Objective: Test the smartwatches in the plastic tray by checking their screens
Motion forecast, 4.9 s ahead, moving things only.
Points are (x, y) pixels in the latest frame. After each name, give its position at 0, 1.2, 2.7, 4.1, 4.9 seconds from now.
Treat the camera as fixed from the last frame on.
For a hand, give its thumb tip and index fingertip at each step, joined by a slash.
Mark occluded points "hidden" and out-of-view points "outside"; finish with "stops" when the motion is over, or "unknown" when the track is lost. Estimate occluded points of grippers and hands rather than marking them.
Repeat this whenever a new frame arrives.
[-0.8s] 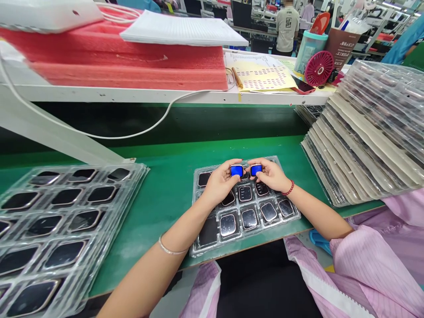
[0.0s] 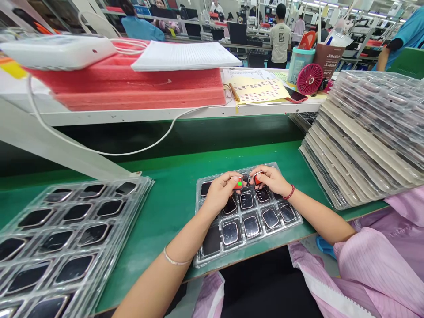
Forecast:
square smartwatch: (238, 183) (237, 179) (236, 180) (236, 179) (226, 168)
square smartwatch: (258, 179) (257, 175) (256, 177) (255, 178) (265, 162)
left hand: (242, 176)/(242, 178) (245, 182)/(243, 173) (243, 182)/(242, 173) (242, 186)/(241, 173) (219, 163)/(238, 168)
right hand: (253, 176)/(250, 177) (254, 184)/(249, 170) (256, 185)/(248, 173) (255, 185)/(245, 174) (269, 155)/(254, 165)

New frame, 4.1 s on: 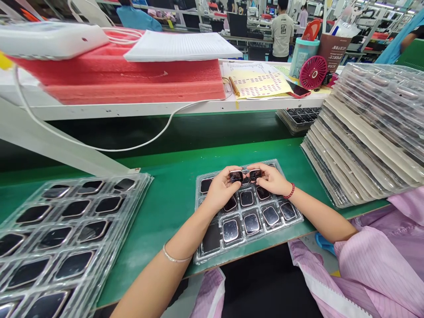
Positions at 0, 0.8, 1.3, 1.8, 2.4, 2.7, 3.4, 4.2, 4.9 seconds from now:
square smartwatch: (236, 177) (226, 165) (238, 171) (244, 177) (244, 177) (245, 178) (235, 178) (222, 208) (210, 239)
square smartwatch: (255, 176) (266, 159) (255, 168) (253, 175) (253, 177) (255, 176) (257, 174) (281, 190) hidden
square smartwatch: (231, 231) (231, 231) (231, 231) (231, 231) (231, 231) (231, 231) (231, 231) (227, 219) (236, 178)
square smartwatch: (252, 223) (252, 223) (252, 223) (252, 223) (252, 223) (252, 223) (252, 223) (257, 220) (254, 171)
left hand: (242, 183)/(241, 170) (219, 159)/(238, 165) (238, 171)/(237, 160) (244, 178)/(241, 165) (245, 180)/(244, 171) (245, 179)/(245, 171) (241, 179)/(240, 171) (235, 220)/(232, 216) (234, 177)/(237, 165)
right hand: (256, 183)/(246, 171) (270, 152)/(254, 162) (255, 171)/(248, 159) (253, 179)/(247, 169) (252, 182)/(246, 172) (251, 183)/(245, 173) (255, 177)/(251, 171) (256, 227)/(256, 224) (256, 173)/(249, 167)

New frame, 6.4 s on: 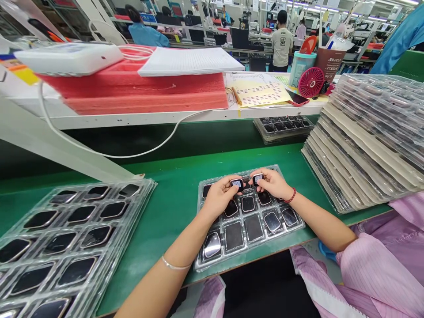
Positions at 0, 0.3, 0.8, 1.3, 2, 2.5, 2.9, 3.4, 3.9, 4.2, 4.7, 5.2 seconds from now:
left hand: (242, 186)/(242, 179) (243, 186)/(242, 180) (243, 186)/(243, 180) (243, 184)/(245, 181) (240, 189)/(240, 175) (239, 181)/(242, 179) (236, 179)/(241, 177) (241, 184)/(242, 177) (241, 184)/(243, 181) (241, 185)/(243, 181) stops

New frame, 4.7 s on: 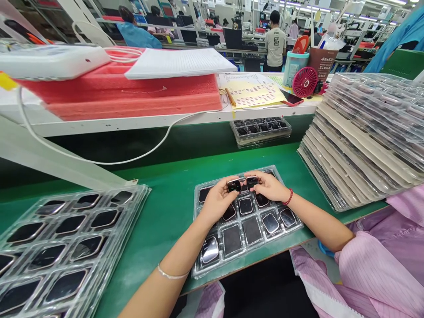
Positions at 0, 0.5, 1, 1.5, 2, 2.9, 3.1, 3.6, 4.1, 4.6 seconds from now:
left hand: (241, 192)/(239, 180) (239, 190)/(238, 181) (240, 189)/(238, 179) (240, 191)/(237, 179) (240, 192)/(238, 181) (236, 193)/(239, 175) (237, 187)/(237, 172) (239, 190)/(238, 177) stops

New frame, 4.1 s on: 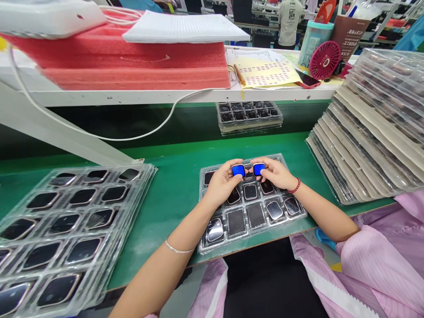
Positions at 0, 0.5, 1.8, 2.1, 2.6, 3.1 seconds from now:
square smartwatch: (238, 170) (237, 170) (242, 172) (245, 171) (246, 169) (239, 174)
square smartwatch: (259, 169) (258, 169) (250, 171) (252, 170) (253, 169) (258, 171)
right hand: (259, 174)/(250, 164) (258, 175)/(248, 165) (251, 178)/(245, 166) (252, 178)/(246, 168) (255, 174)/(248, 163) (258, 179)/(252, 169)

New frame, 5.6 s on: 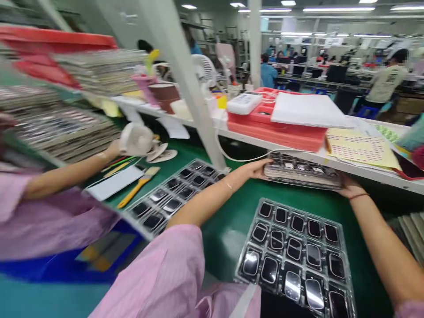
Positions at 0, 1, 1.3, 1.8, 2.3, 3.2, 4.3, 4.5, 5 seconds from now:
square smartwatch: (315, 294) (315, 294) (315, 294) (315, 294) (315, 294) (293, 214) (293, 224) stops
square smartwatch: (339, 306) (339, 306) (339, 306) (339, 306) (339, 306) (311, 210) (314, 231) stops
short stack of clear smartwatch trays: (303, 170) (165, 197) (163, 198) (166, 194) (193, 194) stops
left hand: (274, 162)/(275, 169) (134, 238)/(148, 236) (139, 250)/(149, 243) (138, 248)/(119, 228) unknown
right hand: (334, 169)/(325, 170) (218, 163)/(217, 169) (219, 162)/(220, 169) (225, 163)/(223, 168) (341, 277)/(338, 278) (314, 212)/(308, 200) (314, 225)/(307, 220) (310, 230)/(307, 217) (309, 230)/(305, 221)

